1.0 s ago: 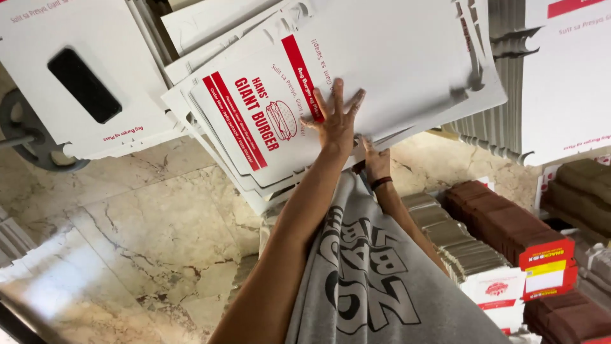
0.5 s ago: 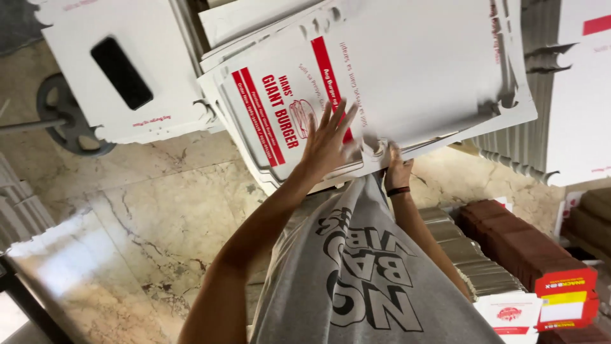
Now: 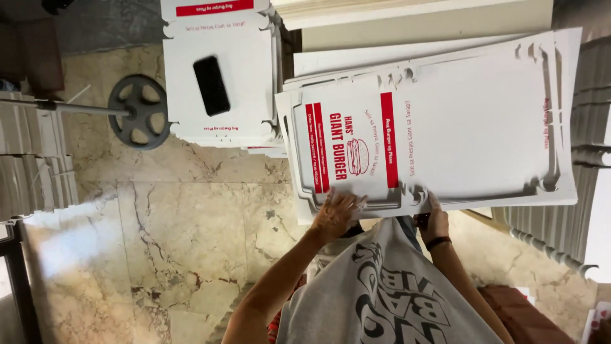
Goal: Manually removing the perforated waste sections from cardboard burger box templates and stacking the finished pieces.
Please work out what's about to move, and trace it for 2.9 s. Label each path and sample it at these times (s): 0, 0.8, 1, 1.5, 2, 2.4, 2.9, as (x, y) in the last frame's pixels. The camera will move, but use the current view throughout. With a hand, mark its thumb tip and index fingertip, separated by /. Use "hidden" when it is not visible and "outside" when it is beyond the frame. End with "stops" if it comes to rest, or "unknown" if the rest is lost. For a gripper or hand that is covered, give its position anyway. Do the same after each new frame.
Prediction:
white cardboard waste frame: (428, 126) (410, 131) (410, 133) (416, 127) (410, 120) (414, 119) (404, 126)
left hand: (359, 217)/(367, 197) (291, 173)/(287, 167) (289, 172)/(289, 165) (294, 160)/(278, 148) (274, 140)/(270, 133) (297, 122)/(269, 96) (301, 93)/(303, 83)
right hand: (428, 192)/(424, 205) (564, 150)/(577, 157) (565, 164)/(567, 162) (559, 171)/(555, 166) (562, 176)/(564, 171) (567, 180)/(562, 169) (558, 157)/(563, 148)

